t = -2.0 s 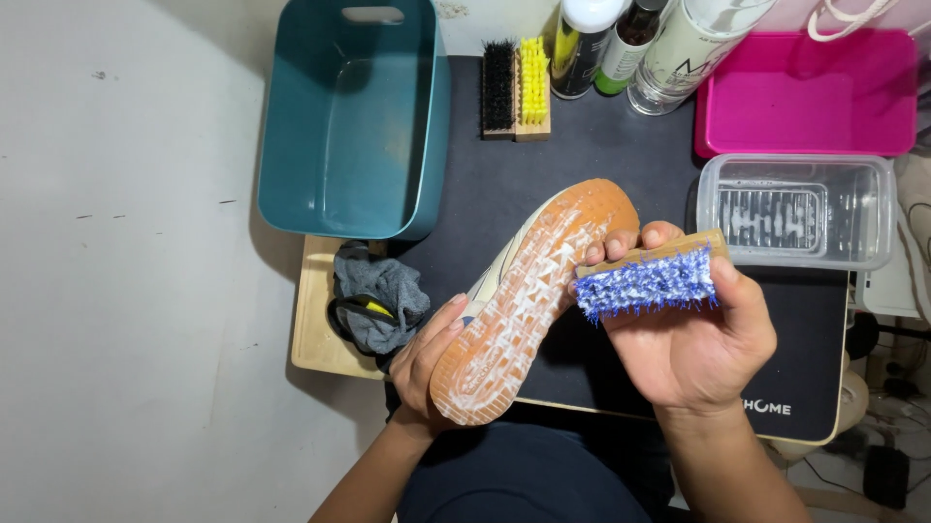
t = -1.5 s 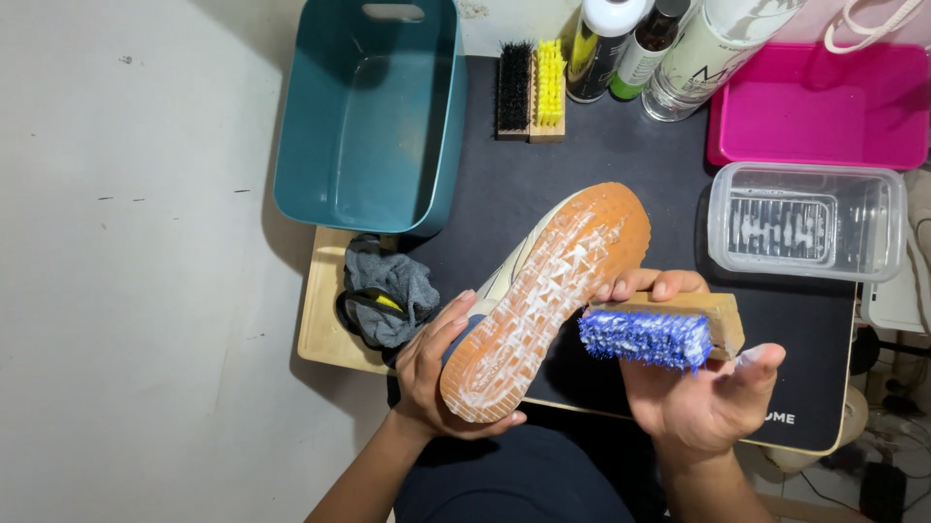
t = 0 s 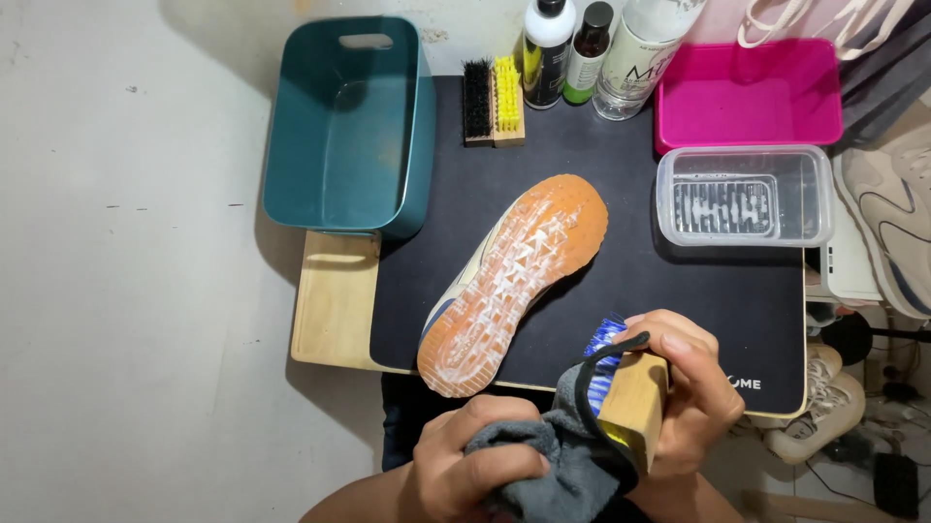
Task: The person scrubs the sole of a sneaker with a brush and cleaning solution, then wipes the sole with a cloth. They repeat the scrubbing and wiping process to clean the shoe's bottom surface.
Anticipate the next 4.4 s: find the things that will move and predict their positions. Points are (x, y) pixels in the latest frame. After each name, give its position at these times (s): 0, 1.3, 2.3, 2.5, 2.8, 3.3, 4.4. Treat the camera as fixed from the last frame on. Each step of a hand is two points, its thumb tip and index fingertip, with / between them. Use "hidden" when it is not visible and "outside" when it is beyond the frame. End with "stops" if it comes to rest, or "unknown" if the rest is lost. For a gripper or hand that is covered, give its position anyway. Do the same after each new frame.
sneaker with orange rubber sole: (511, 282) (511, 282) (501, 258) (496, 260) (492, 262) (496, 266) (533, 271)
wooden brush with blue bristles: (623, 389) (658, 328) (603, 305) (489, 378) (527, 263) (506, 342) (732, 182)
gray and yellow microfiber cloth: (560, 450) (604, 398) (383, 302) stops
left hand: (525, 497)/(545, 462) (600, 493)/(637, 419) (492, 405)/(407, 313) (478, 369)/(421, 298) (459, 353)/(431, 300) (458, 374)/(421, 305) (503, 356)/(453, 320)
right hand: (635, 370)/(673, 345) (660, 310)/(700, 270) (621, 319)/(622, 268) (475, 428)/(481, 354) (502, 280)/(526, 244) (493, 390)/(491, 335) (723, 204)/(730, 164)

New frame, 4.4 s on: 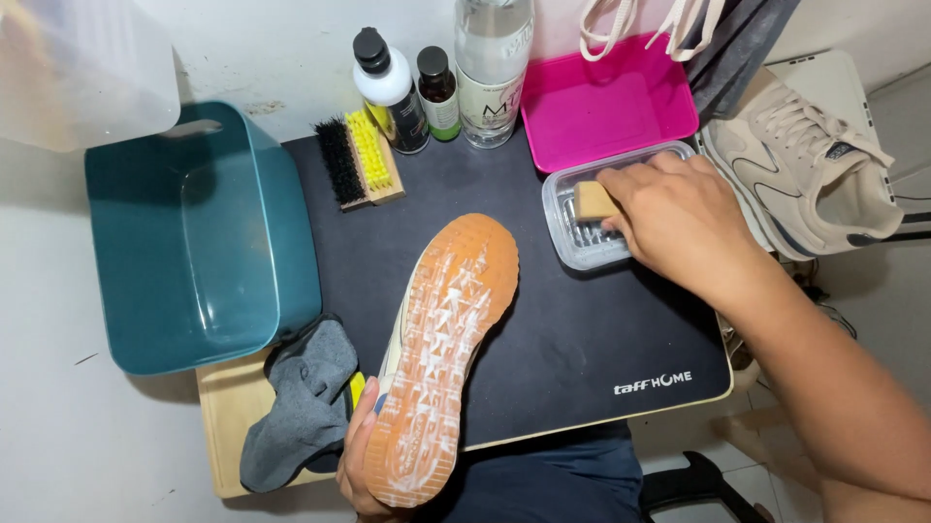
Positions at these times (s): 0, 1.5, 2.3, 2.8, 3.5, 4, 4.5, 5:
sneaker with orange rubber sole: (439, 353) (414, 377) (408, 388) (396, 388) (403, 382) (405, 378) (397, 386) (420, 370)
wooden brush with blue bristles: (611, 200) (371, 430) (411, 301) (401, 300) (339, 509) outside (400, 375) (580, 404)
left hand: (431, 460)/(366, 440) (387, 515)/(340, 452) outside/(302, 473) outside (377, 500)/(334, 437) (338, 470)/(335, 437) (393, 504)/(338, 434) (447, 463)/(349, 424)
right hand: (608, 224)/(604, 182) (386, 465)/(373, 403) (414, 302)/(419, 264) (409, 298)/(421, 261) outside/(357, 481) outside (460, 329)/(422, 305) (684, 379)/(582, 318)

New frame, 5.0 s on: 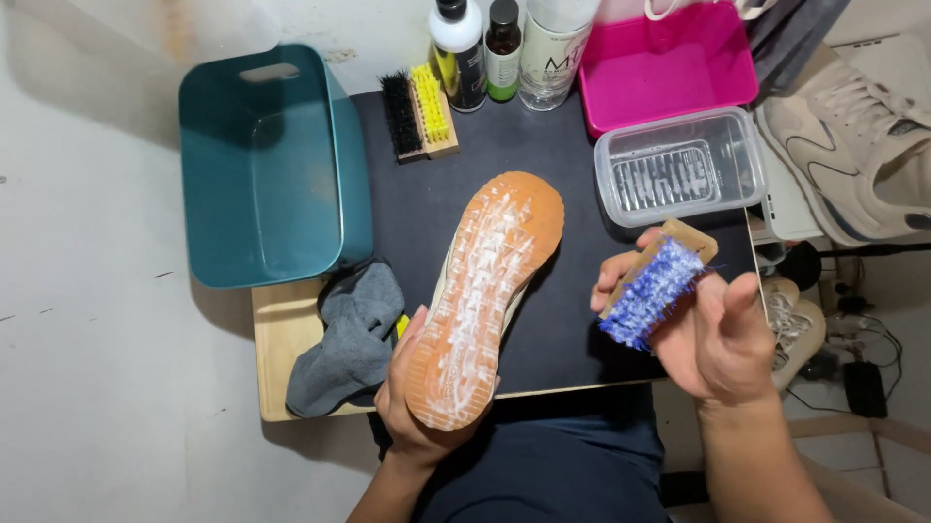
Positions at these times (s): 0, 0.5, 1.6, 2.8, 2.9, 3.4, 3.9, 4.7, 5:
sneaker with orange rubber sole: (480, 295) (517, 285) (508, 281) (502, 291) (504, 291) (494, 283) (502, 284) stops
wooden brush with blue bristles: (656, 286) (669, 309) (678, 282) stops
gray and yellow microfiber cloth: (346, 340) (346, 340) (346, 355) (520, 213) (522, 216) (568, 223) (536, 233) (525, 213) (521, 230)
left hand: (499, 382)/(414, 334) (526, 397)/(450, 328) (317, 379)/(310, 367) (512, 389)/(426, 318) (513, 397)/(428, 324) (510, 380)/(414, 314) (511, 394)/(423, 315) (508, 396)/(443, 319) (506, 383)/(436, 312)
right hand: (753, 282)/(646, 244) (670, 340)/(670, 282) (590, 396)/(591, 366) (509, 221)/(506, 189) (518, 231)/(512, 198) (589, 209)/(583, 187) (540, 244)/(526, 214) (514, 196)/(511, 168) (519, 230)/(508, 199)

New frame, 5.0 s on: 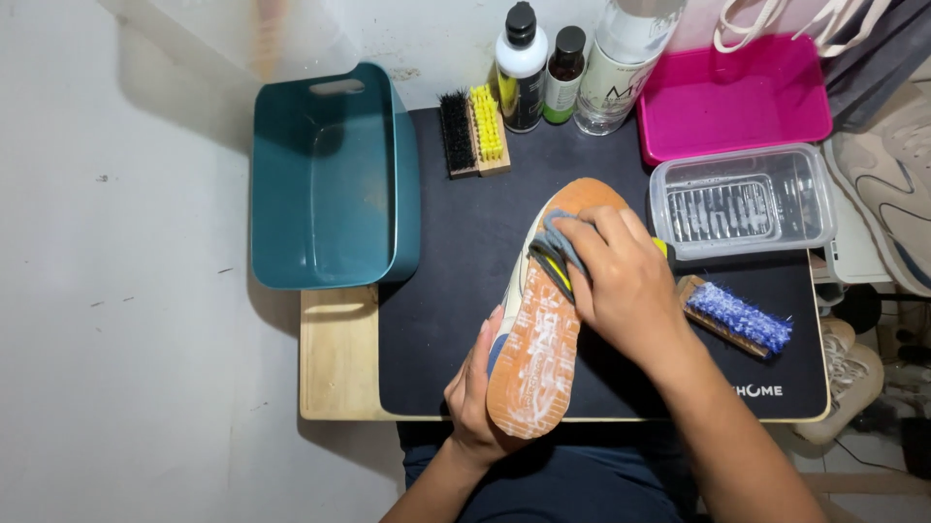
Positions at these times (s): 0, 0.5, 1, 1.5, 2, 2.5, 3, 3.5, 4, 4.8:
gray and yellow microfiber cloth: (564, 250) (555, 251) (571, 271) (551, 231) (588, 274) (588, 324) (565, 313) (564, 325) (571, 315) (567, 316)
left hand: (545, 405)/(479, 328) (546, 400)/(484, 325) (536, 393)/(480, 326) (540, 401)/(484, 328) (535, 388)/(483, 322) (537, 386)/(487, 324) (535, 397)/(503, 340) (524, 381)/(481, 323) (529, 380)/(488, 329) (532, 392)/(491, 332)
right hand: (566, 253)/(557, 221) (553, 260)/(531, 233) (575, 270)/(574, 250) (558, 227)/(555, 195) (598, 256)/(582, 227) (584, 332)/(565, 313) (565, 322)/(558, 290) (569, 342)/(561, 315) (568, 327)/(566, 311) (570, 330)/(559, 305)

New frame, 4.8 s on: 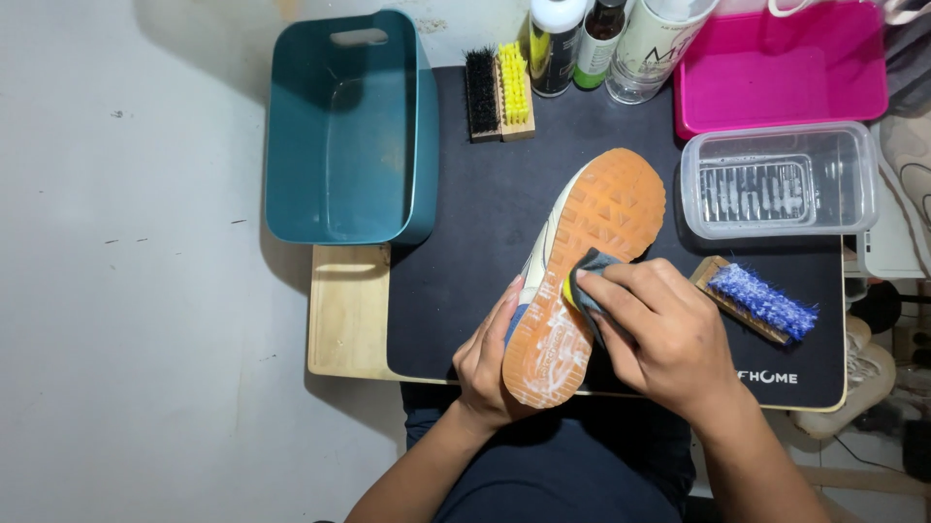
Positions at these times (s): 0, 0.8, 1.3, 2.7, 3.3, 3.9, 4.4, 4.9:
gray and yellow microfiber cloth: (592, 288) (592, 283) (584, 297) (593, 315) (607, 364) (581, 322) (584, 357) (594, 337)
left hand: (549, 362)/(511, 299) (545, 370)/(515, 300) (548, 378)/(511, 301) (549, 366)/(512, 299) (560, 380)/(521, 303) (550, 347)/(501, 283) (552, 353)/(499, 282) (538, 350)/(509, 287)
right hand: (594, 302)/(585, 276) (591, 296)/(585, 267) (586, 313)/(578, 294) (582, 333)/(575, 308) (607, 378)/(608, 369) (572, 343)/(569, 324) (581, 387)/(578, 374) (562, 358)/(564, 345)

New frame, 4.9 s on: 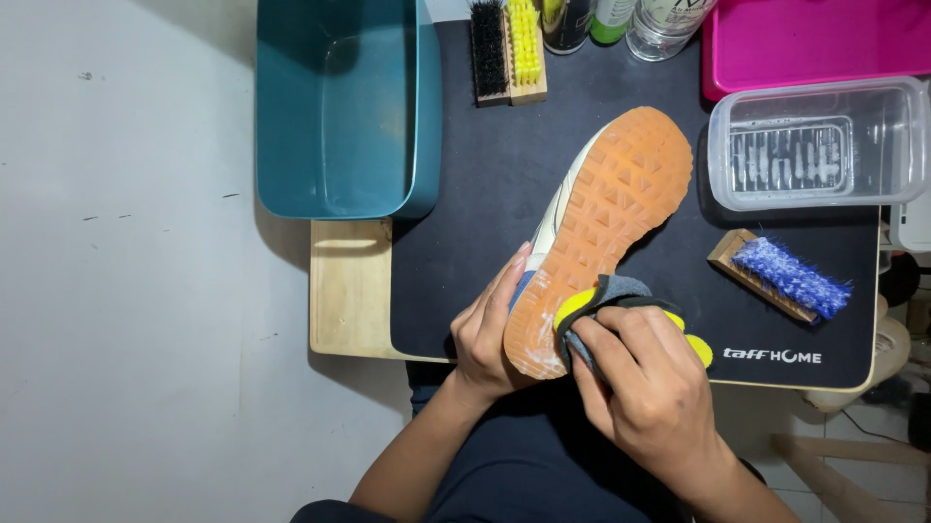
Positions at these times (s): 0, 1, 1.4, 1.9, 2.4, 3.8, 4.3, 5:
gray and yellow microfiber cloth: (611, 317) (608, 330) (600, 292) (614, 335) (606, 307) (592, 302) (606, 326) (612, 313)
left hand: (551, 331)/(519, 263) (535, 321)/(523, 266) (546, 328)/(526, 270) (542, 330)/(529, 272) (546, 337)/(530, 278) (530, 322)/(528, 270) (551, 339)/(526, 272) (560, 340)/(526, 270)
right hand: (576, 339)/(578, 325) (570, 383)/(548, 364) (572, 312)/(573, 286) (578, 393)/(565, 370) (575, 331)/(573, 316) (547, 329)/(541, 317) (588, 351)/(582, 339) (568, 356)/(552, 342)

